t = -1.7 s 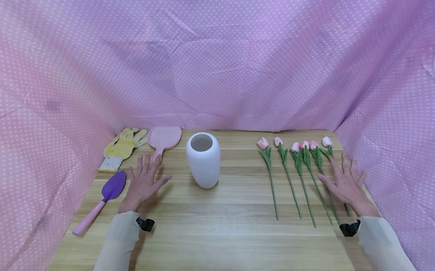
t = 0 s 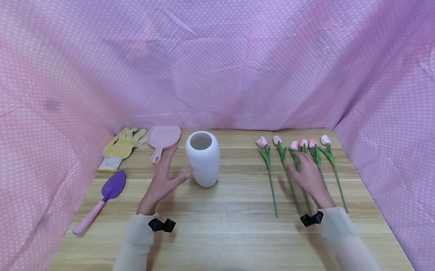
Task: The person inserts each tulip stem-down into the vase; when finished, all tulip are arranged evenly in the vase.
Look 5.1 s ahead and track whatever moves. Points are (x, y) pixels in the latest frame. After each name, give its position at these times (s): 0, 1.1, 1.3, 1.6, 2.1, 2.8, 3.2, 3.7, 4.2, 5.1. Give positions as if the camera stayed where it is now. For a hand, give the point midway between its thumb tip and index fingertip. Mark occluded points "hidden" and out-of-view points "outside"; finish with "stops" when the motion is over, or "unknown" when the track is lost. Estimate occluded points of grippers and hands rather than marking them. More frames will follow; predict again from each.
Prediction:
pink tulip with green stem: (268, 167) (268, 167) (268, 166) (269, 167) (269, 167) (269, 161) (270, 154) (270, 148) (277, 138) (289, 128)
left hand: (180, 160) (193, 156) stops
right hand: (290, 159) (269, 170) (268, 169) (268, 169) (269, 170) (270, 165) (270, 159) (269, 151) (274, 140) (286, 126)

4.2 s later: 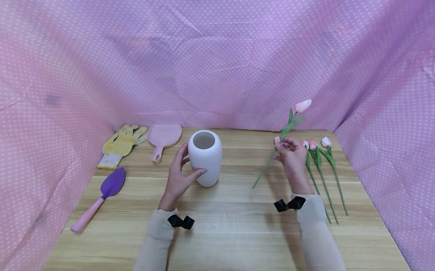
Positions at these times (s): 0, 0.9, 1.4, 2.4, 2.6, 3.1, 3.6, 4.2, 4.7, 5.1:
pink tulip with green stem: (281, 139) (294, 130) (298, 119) (261, 107) (254, 109) (236, 112) (221, 114) (206, 120) (197, 132) (192, 139)
right hand: (277, 141) (291, 128) (297, 115) (259, 105) (251, 107) (232, 112) (215, 115) (201, 123) (195, 136) (192, 142)

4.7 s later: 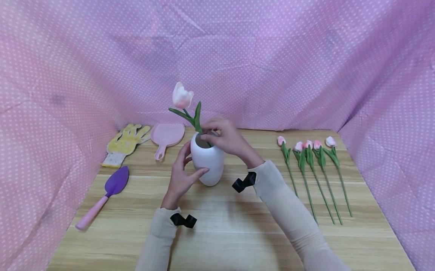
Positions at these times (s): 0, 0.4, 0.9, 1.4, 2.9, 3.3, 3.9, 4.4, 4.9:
pink tulip with green stem: (199, 131) (195, 138) (201, 143) stops
right hand: (197, 135) (194, 141) (197, 140) (201, 130) (296, 135) (296, 148) (294, 162) (290, 167) (288, 174)

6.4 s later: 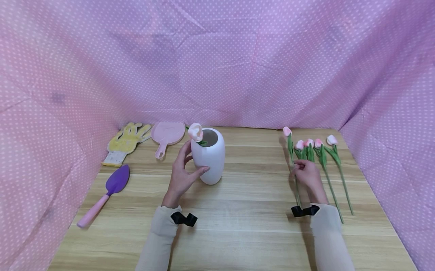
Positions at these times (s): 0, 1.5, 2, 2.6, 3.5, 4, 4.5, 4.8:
pink tulip with green stem: (293, 163) (306, 137) (304, 132) (298, 122) (301, 92) (301, 96) (287, 103) (276, 105)
right hand: (295, 167) (302, 144) (300, 138) (294, 125) (291, 96) (290, 96) (275, 104) (265, 106)

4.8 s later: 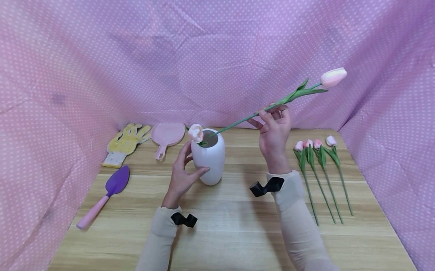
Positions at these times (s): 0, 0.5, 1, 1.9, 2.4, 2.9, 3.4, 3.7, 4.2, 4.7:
pink tulip with green stem: (275, 106) (256, 105) (252, 103) (238, 108) (222, 112) (203, 126) stops
right hand: (265, 107) (247, 110) (243, 108) (230, 113) (214, 118) (202, 128) (205, 126) (216, 120) (260, 120) (301, 132)

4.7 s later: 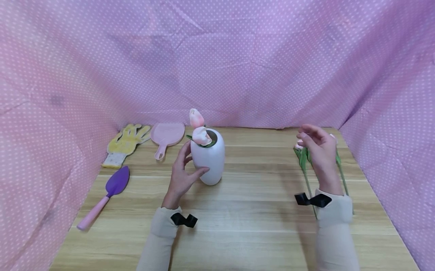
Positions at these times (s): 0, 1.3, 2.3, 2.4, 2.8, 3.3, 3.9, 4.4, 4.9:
pink tulip with green stem: (304, 172) (304, 172) (305, 172) (305, 172) (305, 171) (304, 167) (306, 161) (310, 158) (308, 151)
right hand: (301, 131) (307, 173) (307, 178) (307, 178) (306, 176) (304, 169) (305, 163) (308, 157) (306, 149)

